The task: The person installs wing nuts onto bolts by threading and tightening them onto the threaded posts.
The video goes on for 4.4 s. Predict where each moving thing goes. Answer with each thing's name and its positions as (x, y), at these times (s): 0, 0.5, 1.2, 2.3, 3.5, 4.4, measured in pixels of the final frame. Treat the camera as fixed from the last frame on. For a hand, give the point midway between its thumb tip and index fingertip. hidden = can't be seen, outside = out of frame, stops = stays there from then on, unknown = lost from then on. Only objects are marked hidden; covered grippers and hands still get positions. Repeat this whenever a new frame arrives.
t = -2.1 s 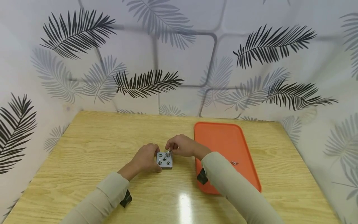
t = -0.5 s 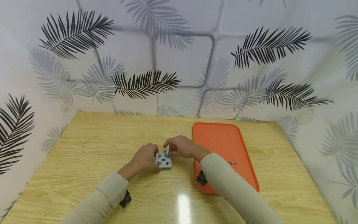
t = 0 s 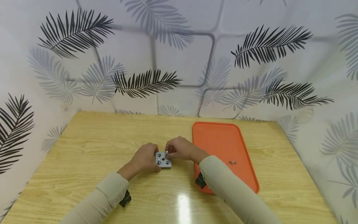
right hand: (168, 151) (171, 148) (169, 150) (171, 148) (172, 145) (169, 148)

